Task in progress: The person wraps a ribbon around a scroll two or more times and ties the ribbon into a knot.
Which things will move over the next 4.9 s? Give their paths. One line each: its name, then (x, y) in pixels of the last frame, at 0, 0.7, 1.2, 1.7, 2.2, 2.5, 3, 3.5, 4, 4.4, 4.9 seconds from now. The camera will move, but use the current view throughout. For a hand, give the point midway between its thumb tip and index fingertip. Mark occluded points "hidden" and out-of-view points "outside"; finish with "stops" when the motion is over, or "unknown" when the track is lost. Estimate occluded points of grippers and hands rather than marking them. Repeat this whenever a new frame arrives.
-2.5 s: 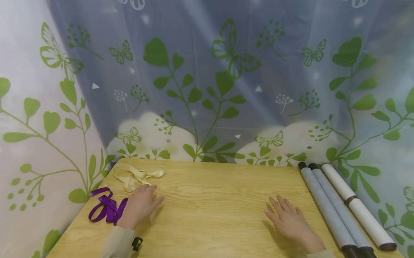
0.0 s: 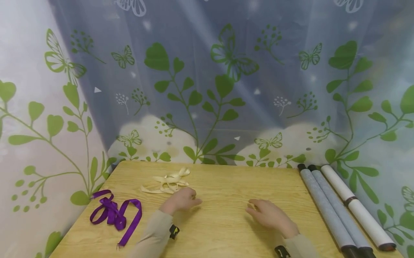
cream satin ribbon: (169, 183) (193, 187) (194, 188) (224, 188) (233, 183) (235, 180) (230, 197) (221, 202) (221, 197) stops
left hand: (198, 199) (223, 200) (225, 196) (208, 193) (188, 187) (175, 183) (181, 186) (180, 192) (162, 192) (156, 186) (176, 191)
right hand: (245, 201) (226, 198) (223, 198) (251, 181) (279, 175) (287, 168) (260, 184) (252, 203) (264, 196) stops

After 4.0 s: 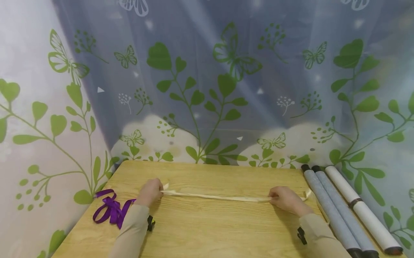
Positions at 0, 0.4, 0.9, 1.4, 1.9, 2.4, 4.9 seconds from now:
left hand: (164, 191) (158, 186) (178, 191) (175, 193) (175, 195) (180, 195) (184, 196)
right hand: (266, 197) (268, 195) (268, 196) (275, 199) (277, 203) (278, 197) unknown

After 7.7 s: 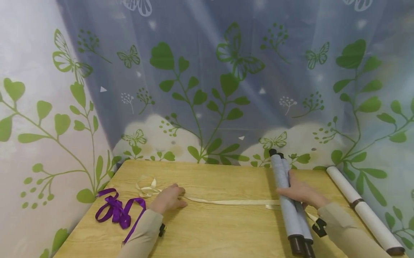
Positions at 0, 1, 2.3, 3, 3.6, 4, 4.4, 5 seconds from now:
cream satin ribbon: (232, 202) (228, 202) (216, 202) (214, 202) (242, 203) stops
blue-gray double-roll scroll: (290, 199) (252, 202) (230, 205) stops
left hand: (187, 195) (187, 196) (188, 196) (188, 197) (183, 196) (180, 199) (178, 200) (186, 185)
right hand: (281, 177) (246, 179) (226, 183) (225, 183) (257, 200) (275, 207) (275, 206) (273, 192)

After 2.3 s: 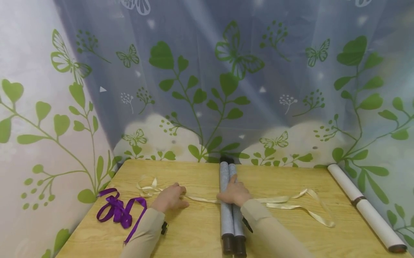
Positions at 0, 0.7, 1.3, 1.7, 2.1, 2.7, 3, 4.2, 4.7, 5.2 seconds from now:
cream satin ribbon: (217, 201) (215, 201) (243, 202) (243, 201) (242, 202) (242, 201) (243, 198) (244, 189) (244, 183) (244, 183)
left hand: (188, 195) (189, 196) (184, 195) (181, 198) (178, 199) (187, 185) (193, 178) (218, 168) (224, 165) (225, 163)
right hand: (227, 182) (226, 182) (257, 199) (276, 206) (276, 204) (274, 190) (272, 181) (245, 161) (240, 152) (235, 154)

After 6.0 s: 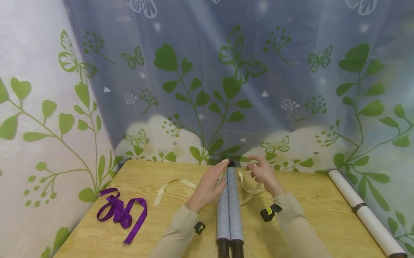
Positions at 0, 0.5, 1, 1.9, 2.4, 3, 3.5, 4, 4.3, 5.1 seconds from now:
cream satin ribbon: (246, 188) (244, 188) (241, 188) (232, 190) (232, 190) (231, 186) (229, 185) (229, 183) (228, 184) (226, 193)
left hand: (226, 167) (227, 164) (225, 164) (225, 178) (225, 172) (227, 172) (218, 170) (203, 167) (197, 167) (175, 170)
right hand: (246, 158) (225, 168) (224, 169) (228, 160) (227, 159) (229, 157) (236, 159) (250, 156) (265, 153) (299, 158)

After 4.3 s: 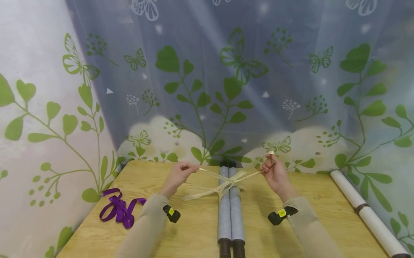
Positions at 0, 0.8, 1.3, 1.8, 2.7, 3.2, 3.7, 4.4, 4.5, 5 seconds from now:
cream satin ribbon: (230, 184) (227, 193) (228, 195) (228, 195) (227, 196) (228, 196) stops
left hand: (199, 167) (177, 170) (170, 176) (171, 179) (215, 191) (216, 193) (212, 191) (219, 179) (221, 178) (223, 169)
right hand: (266, 153) (300, 159) (307, 170) unknown

